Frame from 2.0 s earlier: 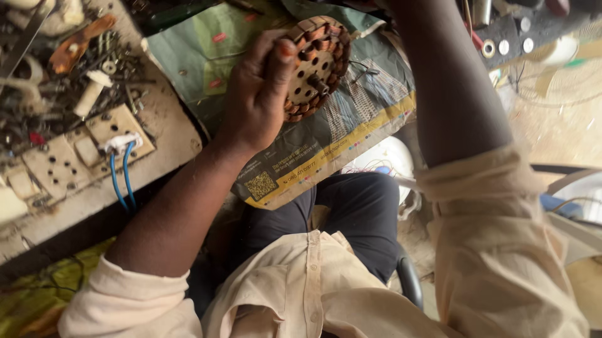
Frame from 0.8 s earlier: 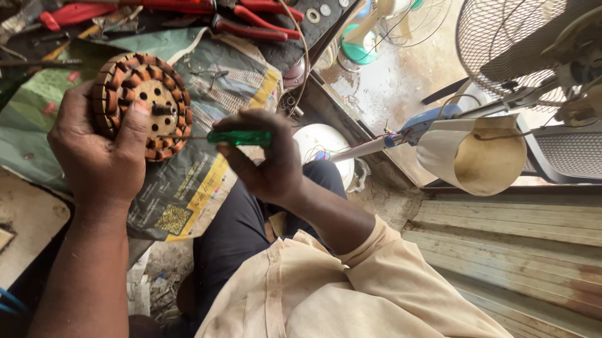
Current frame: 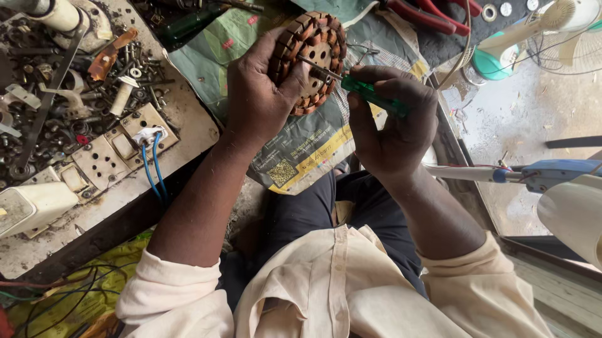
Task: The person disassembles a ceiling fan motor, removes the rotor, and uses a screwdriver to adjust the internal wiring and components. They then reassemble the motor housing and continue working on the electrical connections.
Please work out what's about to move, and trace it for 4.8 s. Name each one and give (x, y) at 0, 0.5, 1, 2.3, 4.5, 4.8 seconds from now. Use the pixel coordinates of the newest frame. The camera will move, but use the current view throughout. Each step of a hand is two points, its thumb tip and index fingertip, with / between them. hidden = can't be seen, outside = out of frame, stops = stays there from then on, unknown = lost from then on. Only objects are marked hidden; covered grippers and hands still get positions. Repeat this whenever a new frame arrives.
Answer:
copper-wound stator with shaft: (309, 64) (308, 68) (305, 86) (300, 72) (397, 83) (494, 140)
green-handled screwdriver: (363, 90) (328, 71) (307, 62) (350, 19) stops
round motor housing with rotor ring: hidden hidden hidden hidden outside (344, 87)
left hand: (307, 60)/(299, 27) (305, 59)/(303, 31) (310, 57)/(300, 70) (299, 70)/(293, 35) (259, 4)/outside (320, 124)/(328, 118)
right hand: (354, 97)/(385, 85) (346, 88)/(335, 76) (334, 84)/(325, 68) (367, 14)/outside (413, 51)/(403, 31) (549, 104)/(530, 88)

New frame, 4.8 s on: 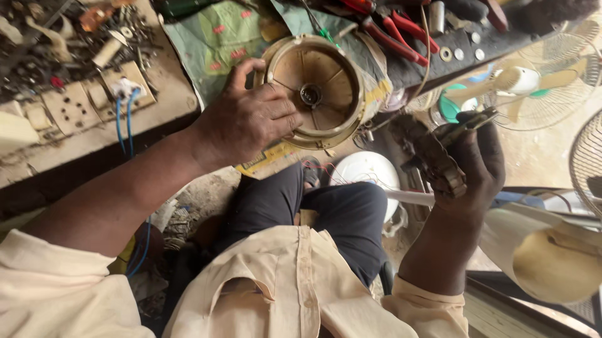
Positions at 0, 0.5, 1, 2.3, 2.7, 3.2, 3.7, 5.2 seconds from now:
copper-wound stator with shaft: (433, 155) (386, 124) (363, 85) (336, 79) (354, 118) (362, 168) (371, 167) (386, 173)
round motor housing with rotor ring: (310, 92) (308, 105) (294, 101) (312, 94) (323, 141) (342, 159) (354, 160) (374, 165)
left hand: (288, 124)/(296, 120) (292, 135)/(304, 109) (276, 169)/(269, 135) (304, 119)/(302, 102) (292, 166)/(299, 127) (294, 148)/(346, 129) (302, 143)/(361, 131) (314, 140)/(372, 138)
right hand: (473, 127)/(460, 113) (432, 119)/(438, 104) (412, 71)/(427, 69) (367, 59)/(377, 53) (391, 103)/(412, 91) (409, 175)/(433, 156) (414, 172)/(438, 159) (414, 171)/(447, 166)

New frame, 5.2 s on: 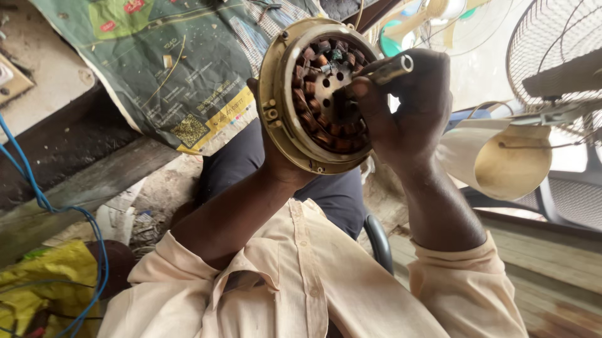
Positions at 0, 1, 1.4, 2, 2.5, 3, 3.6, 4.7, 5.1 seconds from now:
copper-wound stator with shaft: (334, 94) (344, 98) (358, 103) (384, 107) (376, 103) (369, 105) (370, 105) (338, 97) (276, 58)
round motor housing with rotor ring: (322, 96) (326, 100) (339, 104) (352, 107) (351, 105) (353, 107) (354, 109) (327, 99) (269, 64)
left hand: (253, 87)/(314, 70) (252, 91)/(315, 70) (265, 90)/(329, 71) (287, 86)/(351, 75) (287, 84)/(352, 71) (289, 86)/(353, 71) (291, 87)/(353, 73) (266, 88)/(321, 61) (165, 65)/(252, 25)
right hand: (362, 82)/(394, 66) (373, 92)/(409, 79) (382, 96)/(392, 87) (397, 118)/(404, 95) (413, 115)/(394, 90) (412, 123)/(434, 98) (418, 126)/(410, 97) (376, 102)/(369, 86) (315, 58)/(305, 37)

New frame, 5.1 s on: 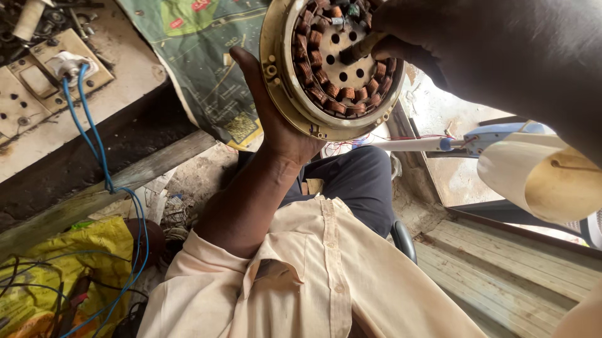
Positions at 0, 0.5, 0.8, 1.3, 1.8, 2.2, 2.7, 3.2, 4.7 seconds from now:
copper-wound stator with shaft: (346, 56) (335, 53) (337, 50) (335, 53) (333, 57) (346, 71) (364, 79) (455, 41) (363, 25)
round motor housing with rotor ring: (333, 61) (323, 61) (322, 60) (321, 62) (320, 62) (325, 70) (338, 76) (383, 25) (332, 52)
left hand: (235, 58)/(319, 22) (225, 56)/(302, 15) (229, 54)/(303, 13) (228, 53)/(301, 10) (231, 57)/(302, 15) (238, 72)/(304, 26) (252, 66)/(331, 23) (292, 24)/outside (254, 46)/(316, 17)
right hand: (387, 58)/(379, 37) (382, 45)/(375, 39) (386, 44)/(376, 35) (397, 51)/(385, 43) (372, 53)/(369, 33) (362, 56)/(374, 35) (396, 64)/(422, 19) (518, 19)/(500, 19) (397, 33)/(399, 8)

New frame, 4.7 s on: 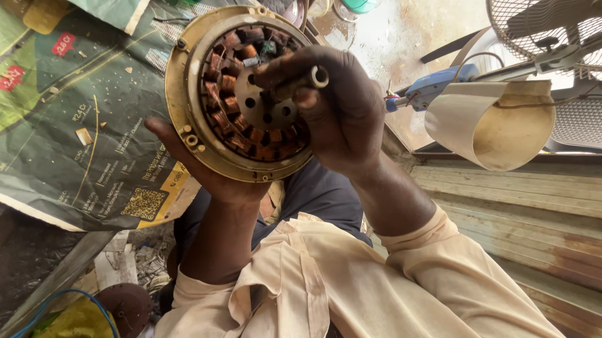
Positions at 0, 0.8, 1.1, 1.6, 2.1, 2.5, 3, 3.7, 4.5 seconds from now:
copper-wound stator with shaft: (261, 97) (258, 90) (229, 84) (151, 85) (153, 82) (154, 82) (154, 78) (155, 81) (158, 82)
round motor housing with rotor ring: (246, 95) (248, 91) (224, 90) (155, 100) (158, 95) (158, 94) (160, 92) (163, 94) (165, 94)
left hand: (150, 127)/(209, 64) (150, 123)/(212, 66) (125, 130)/(182, 63) (69, 178)/(92, 85) (72, 176)/(95, 81) (70, 175)/(91, 79) (73, 173)/(96, 77) (76, 177)/(99, 78) (78, 169)/(108, 77)
right hand: (306, 96)/(297, 58) (293, 87)/(286, 55) (260, 85)/(254, 55) (173, 91)/(167, 53) (179, 81)/(172, 55) (183, 82)/(173, 52) (184, 76)/(170, 44) (189, 79)/(178, 45) (194, 81)/(188, 41)

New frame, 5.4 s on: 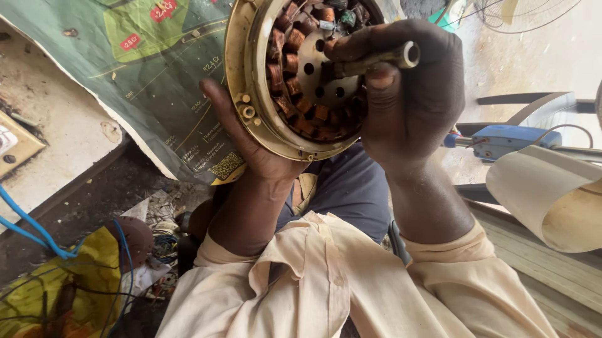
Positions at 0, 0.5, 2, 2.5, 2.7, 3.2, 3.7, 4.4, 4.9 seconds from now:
copper-wound stator with shaft: (325, 68) (328, 62) (331, 92) (270, 23) (245, 13) (264, 10) hidden hidden hidden
round motor housing with rotor ring: (309, 69) (313, 66) (305, 70) (261, 33) (235, 20) (248, 18) hidden hidden hidden
left hand: (201, 83)/(269, 25) (206, 89)/(274, 40) (193, 85)/(280, 20) (138, 62)/outside (115, 48)/outside (136, 35)/outside (161, 49)/outside (172, 64)/outside (206, 81)/(171, 9)
right hand: (381, 72)/(395, 25) (389, 54)/(394, 16) (375, 56)/(386, 18) unknown

